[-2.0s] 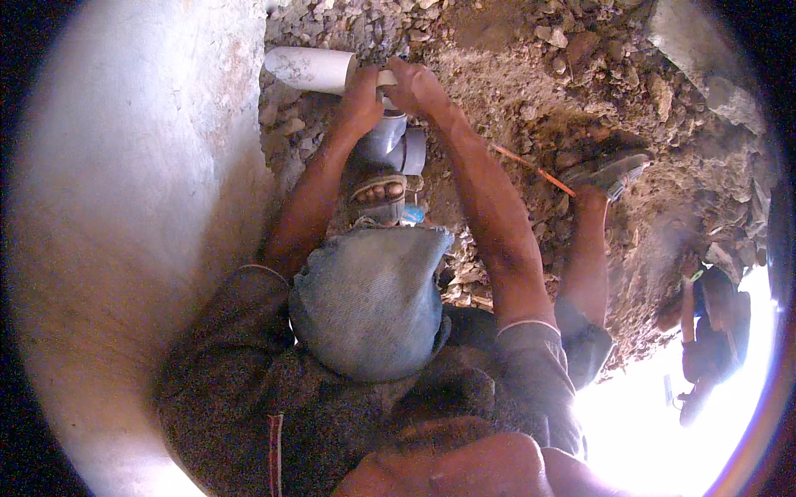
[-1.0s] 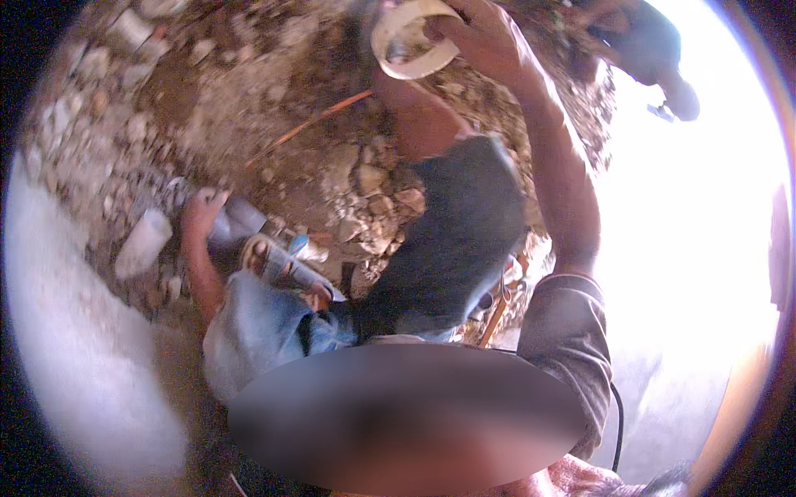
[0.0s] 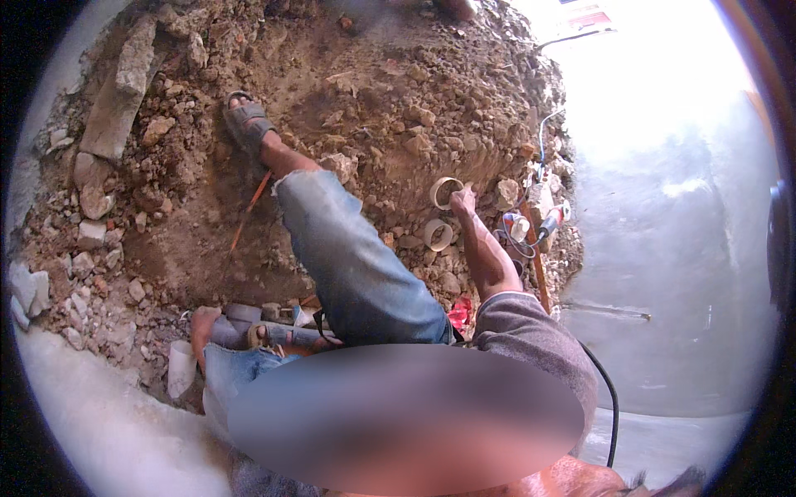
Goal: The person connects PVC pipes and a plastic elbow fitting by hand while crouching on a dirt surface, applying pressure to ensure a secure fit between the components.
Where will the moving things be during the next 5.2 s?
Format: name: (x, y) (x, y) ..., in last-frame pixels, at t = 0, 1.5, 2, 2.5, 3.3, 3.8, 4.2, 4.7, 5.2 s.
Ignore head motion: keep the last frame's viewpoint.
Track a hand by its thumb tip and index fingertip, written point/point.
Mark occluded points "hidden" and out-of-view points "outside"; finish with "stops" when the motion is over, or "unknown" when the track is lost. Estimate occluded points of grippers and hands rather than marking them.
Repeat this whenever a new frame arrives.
short white PVC ring: (446, 193) (467, 207) (467, 219) (467, 219) (467, 219) hidden hidden hidden hidden
grey PVC elbow fitting: (512, 273) (512, 273) (512, 273) (512, 273) (553, 159) (201, 172) (161, 291) (180, 306) (188, 322)
left hand: (218, 311)/(214, 312) (200, 315)/(189, 307) (182, 228)/(174, 224) (186, 256)/(180, 253) (247, 209)/(236, 209) (187, 192)/(174, 197) (161, 313)/(143, 302) (182, 360)/(173, 366) (195, 354)/(201, 348)
right hand: (458, 193)/(464, 188) (486, 210)/(483, 194) (553, 227)/(548, 233) (502, 290)/(505, 290) (568, 164)/(569, 165) (220, 148)/(210, 140) (165, 272)/(129, 256) (188, 319)/(163, 293) (197, 331)/(173, 308)

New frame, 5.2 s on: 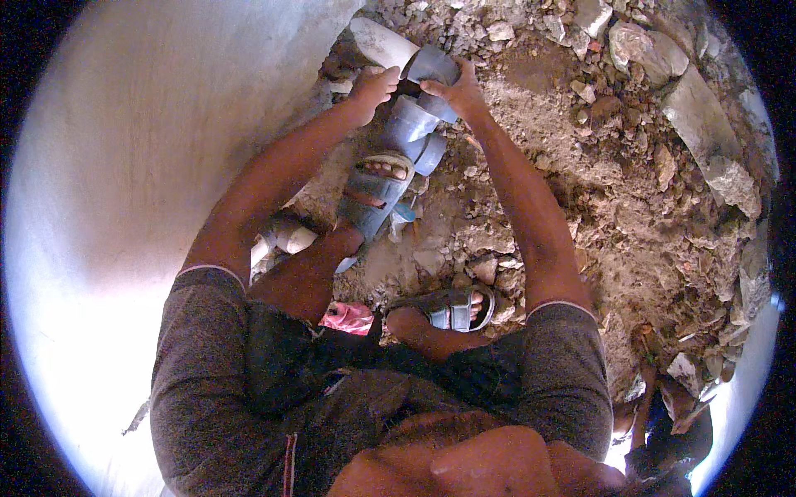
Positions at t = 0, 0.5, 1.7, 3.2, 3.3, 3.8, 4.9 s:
grey PVC elbow fitting: (435, 80) (435, 79) (441, 73) (433, 82) (438, 80) (437, 73) (432, 204)
left hand: (394, 71)/(398, 78) (396, 81)/(402, 79) (402, 94)/(408, 85) (409, 94)/(410, 91) (408, 95)/(410, 91) (402, 78)/(408, 77) (419, 193)/(418, 162)
right hand: (421, 87)/(455, 62) (422, 86)/(454, 58) (429, 83)/(463, 54) (458, 78)/(469, 64) (456, 78)/(465, 66) (458, 60)/(464, 58) (431, 161)/(435, 167)

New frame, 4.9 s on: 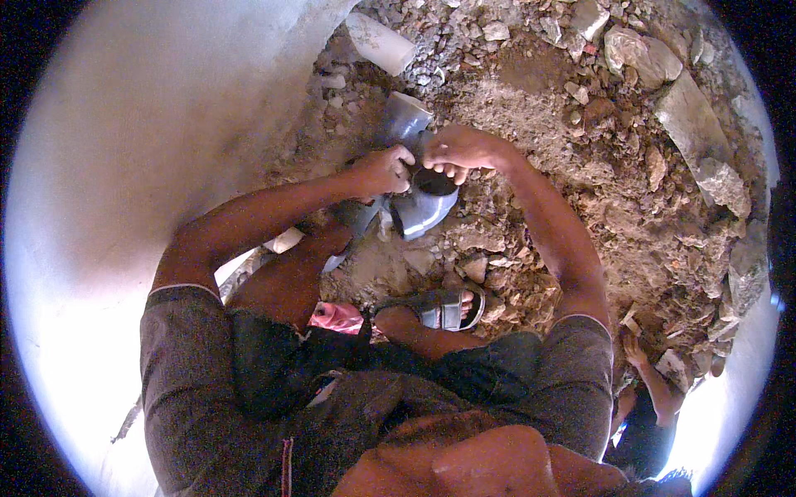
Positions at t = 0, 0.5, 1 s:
grey PVC elbow fitting: (424, 203) (439, 196) (435, 264)
left hand: (411, 192)/(410, 160) (448, 210)/(454, 175) (454, 260)/(450, 229)
right hand: (425, 160)/(428, 165) (515, 192)/(515, 178) (462, 270)/(474, 254)

